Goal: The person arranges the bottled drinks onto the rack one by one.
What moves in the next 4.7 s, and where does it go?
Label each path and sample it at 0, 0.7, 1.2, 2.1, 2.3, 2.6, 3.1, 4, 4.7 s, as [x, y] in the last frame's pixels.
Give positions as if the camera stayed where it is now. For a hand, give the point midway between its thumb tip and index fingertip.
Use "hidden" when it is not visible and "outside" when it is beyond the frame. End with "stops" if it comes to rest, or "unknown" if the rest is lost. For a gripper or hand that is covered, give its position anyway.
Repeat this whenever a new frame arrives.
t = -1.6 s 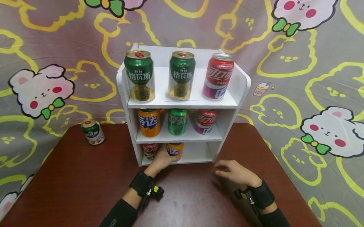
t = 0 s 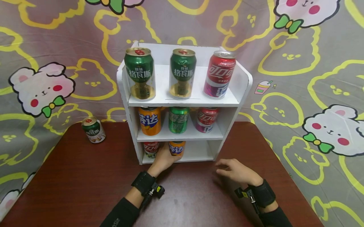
left hand: [176, 148] [177, 148] [177, 146] [176, 145] [175, 147] [173, 153] [165, 169] [103, 147] [91, 125]

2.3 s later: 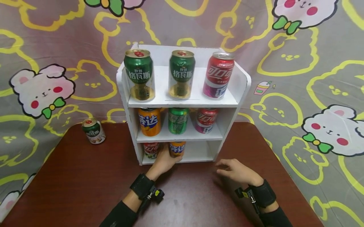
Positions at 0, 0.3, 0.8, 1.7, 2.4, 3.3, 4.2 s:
left hand: [175, 147] [173, 153] [165, 170] [103, 148] [91, 126] [90, 124] [92, 131]

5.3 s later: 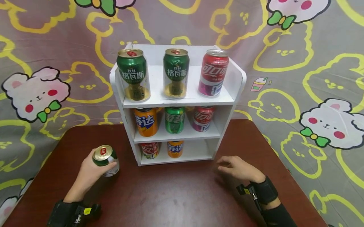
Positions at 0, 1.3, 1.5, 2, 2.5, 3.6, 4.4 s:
green kvass can: [106, 161] [156, 173] [165, 173] [185, 169] [192, 163] [199, 150] [201, 145]
left hand: [110, 156] [163, 173] [173, 173] [191, 168] [199, 161] [203, 145] [203, 139]

